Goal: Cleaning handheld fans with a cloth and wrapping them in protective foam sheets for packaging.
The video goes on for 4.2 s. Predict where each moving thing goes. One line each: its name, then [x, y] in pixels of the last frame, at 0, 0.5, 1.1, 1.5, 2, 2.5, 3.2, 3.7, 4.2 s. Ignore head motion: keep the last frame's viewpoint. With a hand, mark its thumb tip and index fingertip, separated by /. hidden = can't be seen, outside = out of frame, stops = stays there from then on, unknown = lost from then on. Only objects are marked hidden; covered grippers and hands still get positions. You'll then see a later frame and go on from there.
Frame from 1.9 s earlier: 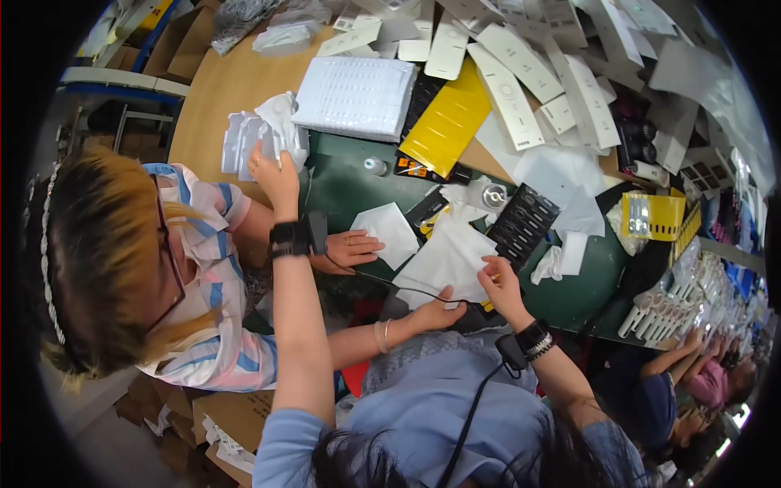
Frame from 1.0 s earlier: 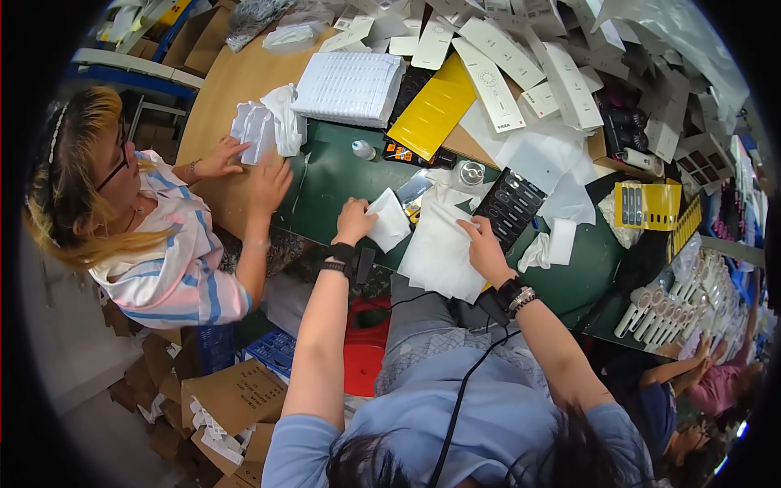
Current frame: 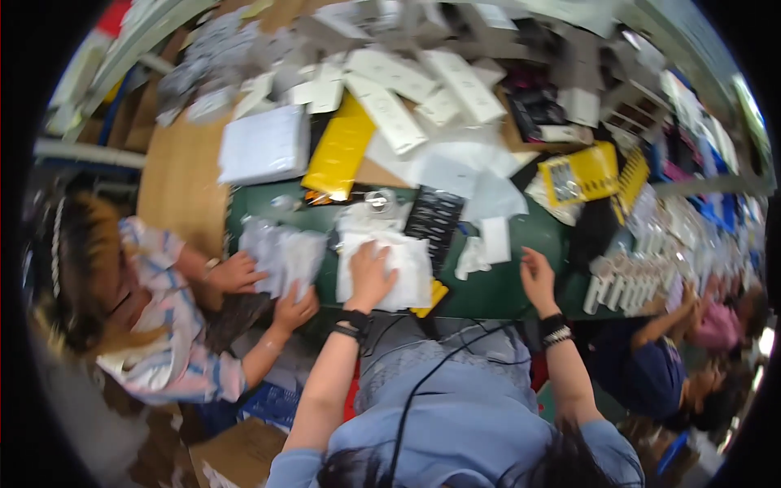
stack of white sheets: [388, 271] [387, 264] [378, 259] stops
translucent molded tray: [254, 245] [254, 245] [256, 250] [260, 253] [270, 265] [227, 267] [193, 246] [207, 231] [197, 236]
translucent molded tray: [276, 255] [276, 255] [276, 255] [283, 258] [287, 255] [243, 252] [198, 224] [207, 207] [196, 208]
molded tray with white wrapping: [301, 260] [301, 260] [301, 260] [306, 272] [318, 273] [294, 290] [212, 196] [196, 183] [197, 180]
left hand: [393, 272]/[387, 249] [376, 275]/[362, 250] [249, 241]/[221, 230] [283, 260]/[266, 247] [289, 268]/[279, 262] [243, 267]/[233, 263] [207, 233]/[196, 237] [217, 211]/[204, 226] [230, 246]/[215, 240]
right hand: [524, 265]/[524, 250] [508, 262]/[503, 251] [492, 270]/[487, 262] [332, 288]/[314, 275] [338, 288]/[330, 285] [316, 310]/[313, 308] [221, 202]/[222, 198] [212, 183]/[209, 181] [307, 279]/[293, 270]

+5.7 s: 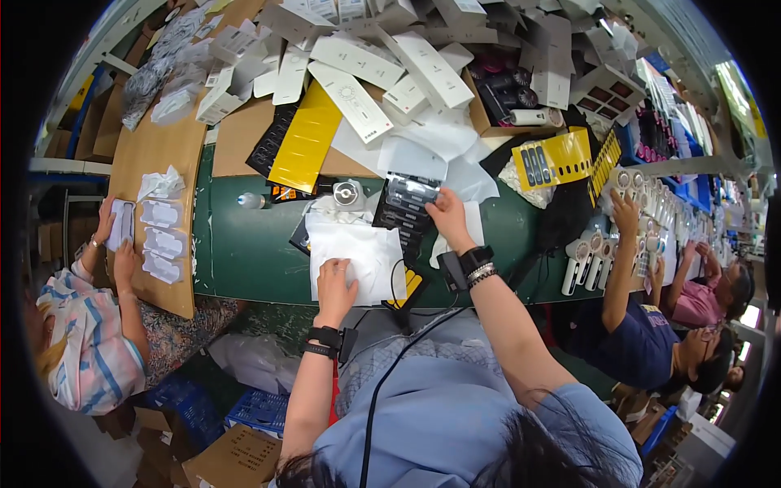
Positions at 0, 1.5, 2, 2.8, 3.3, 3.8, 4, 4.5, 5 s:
white handheld fan: hidden [556, 250] [519, 255] [443, 259] [443, 263] [423, 255] [425, 265] [426, 257] [440, 238]
white handheld fan: hidden [578, 251] [543, 236] [470, 238] [473, 242] [455, 270] stops
small crumpled wiping cloth: [438, 251] [438, 251] [438, 251] [438, 251] [438, 251] [438, 251] [438, 251] [487, 231] [437, 250]
black label sheet: [408, 207] [426, 204] [426, 204] [426, 204] [426, 204] [426, 204] [426, 204] [426, 204] hidden
left hand: [354, 282]/[347, 261] [405, 262]/[396, 238] [386, 272]/[386, 253] [411, 274]/[408, 246] [431, 262]/[424, 234] [408, 240]/[441, 248] [396, 243]/[447, 265] [396, 233]/[448, 248] [403, 220]/[448, 219]
right hand: [430, 204]/[439, 189] [548, 266]/[561, 262] [512, 283]/[523, 262] [444, 277]/[456, 265] [468, 276]/[465, 265] [480, 245]/[477, 236] [468, 240]/[467, 231] [489, 236]/[489, 229] [443, 271]/[438, 267]

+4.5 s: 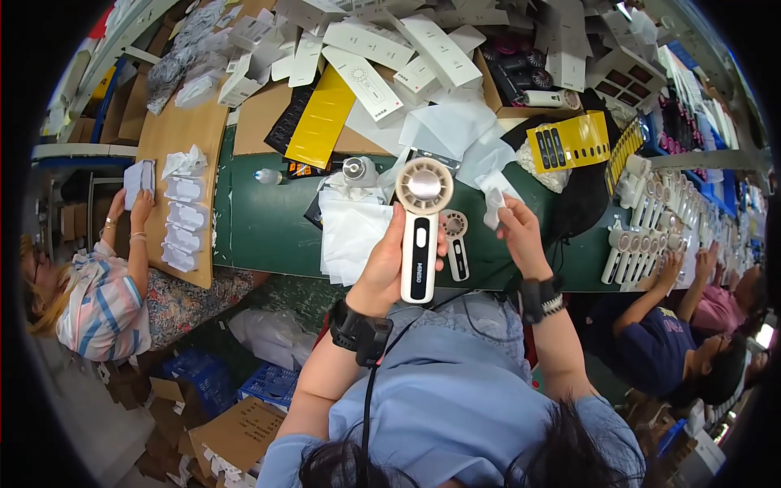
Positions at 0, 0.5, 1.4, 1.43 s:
white handheld fan: [421, 226] [430, 204] [423, 212] [425, 211]
small crumpled wiping cloth: [493, 207] [418, 211] [477, 237] [479, 230]
left hand: [391, 201]/[444, 218] [393, 185]/[440, 186] [404, 197]/[441, 201] [407, 200]/[441, 200]
right hand: [496, 214]/[497, 207] [428, 235]/[418, 227] [479, 237]/[478, 222] [483, 227]/[483, 211]

